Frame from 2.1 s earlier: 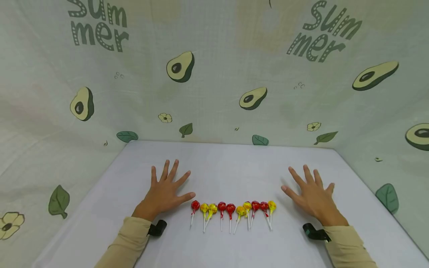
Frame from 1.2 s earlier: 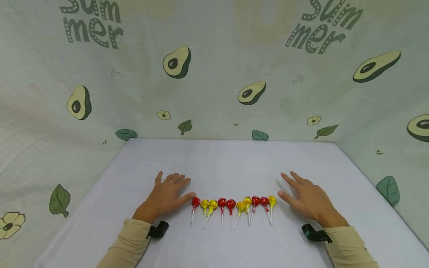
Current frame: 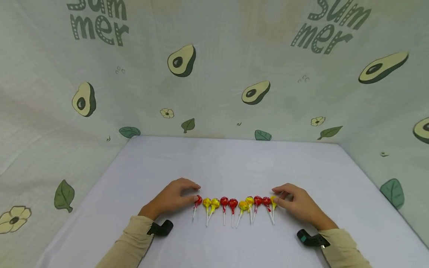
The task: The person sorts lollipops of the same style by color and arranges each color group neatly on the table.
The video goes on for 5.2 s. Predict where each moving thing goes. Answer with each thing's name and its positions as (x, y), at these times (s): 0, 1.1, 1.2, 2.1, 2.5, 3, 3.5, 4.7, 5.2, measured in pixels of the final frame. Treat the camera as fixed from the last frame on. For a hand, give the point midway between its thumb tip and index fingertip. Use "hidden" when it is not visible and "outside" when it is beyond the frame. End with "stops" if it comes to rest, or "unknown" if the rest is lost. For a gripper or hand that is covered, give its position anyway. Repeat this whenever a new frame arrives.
yellow lollipop: (273, 205) (274, 204) (274, 203) (278, 196) (277, 193) (278, 190) (274, 183) (266, 165) (260, 162)
right hand: (276, 198) (277, 203) (277, 203) (279, 195) (280, 191) (280, 189) (276, 180) (267, 161) (261, 158)

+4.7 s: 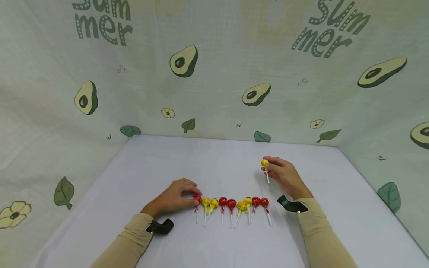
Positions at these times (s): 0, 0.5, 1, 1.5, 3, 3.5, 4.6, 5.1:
yellow lollipop: (265, 166) (260, 163) (252, 159) (247, 157) (238, 160) (237, 160) stops
right hand: (267, 162) (261, 159) (254, 156) (249, 155) (240, 158) stops

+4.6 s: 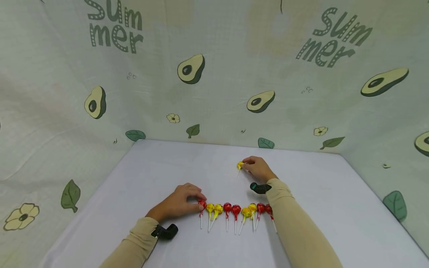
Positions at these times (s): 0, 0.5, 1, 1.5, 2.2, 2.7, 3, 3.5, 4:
red lollipop: (202, 207) (202, 207) (202, 206) (201, 205) (202, 203) (200, 198) (202, 195) (211, 183) (221, 178)
left hand: (205, 207) (205, 207) (205, 207) (204, 205) (204, 202) (203, 196) (204, 192) (213, 180) (223, 174)
right hand: (245, 166) (245, 165) (250, 163) (259, 166) (269, 179) (274, 195) (275, 201) (273, 204) (273, 206)

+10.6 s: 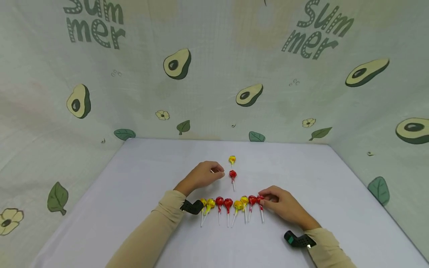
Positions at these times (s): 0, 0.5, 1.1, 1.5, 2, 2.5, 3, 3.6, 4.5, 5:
left hand: (225, 175) (214, 185) (206, 192) (204, 199) (205, 203) stops

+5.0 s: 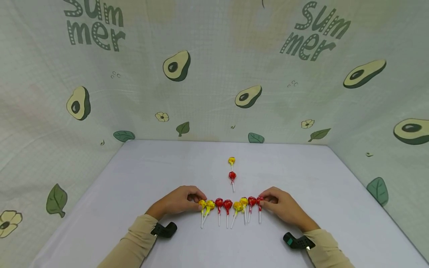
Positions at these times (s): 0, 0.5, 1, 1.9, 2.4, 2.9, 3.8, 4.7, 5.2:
red lollipop: (260, 203) (260, 203) (263, 199) (254, 175) (250, 176) (250, 177) (244, 173) (241, 176) (239, 176)
right hand: (262, 203) (263, 202) (265, 196) (256, 172) (251, 173) (251, 174) (246, 170) (243, 173) (242, 174)

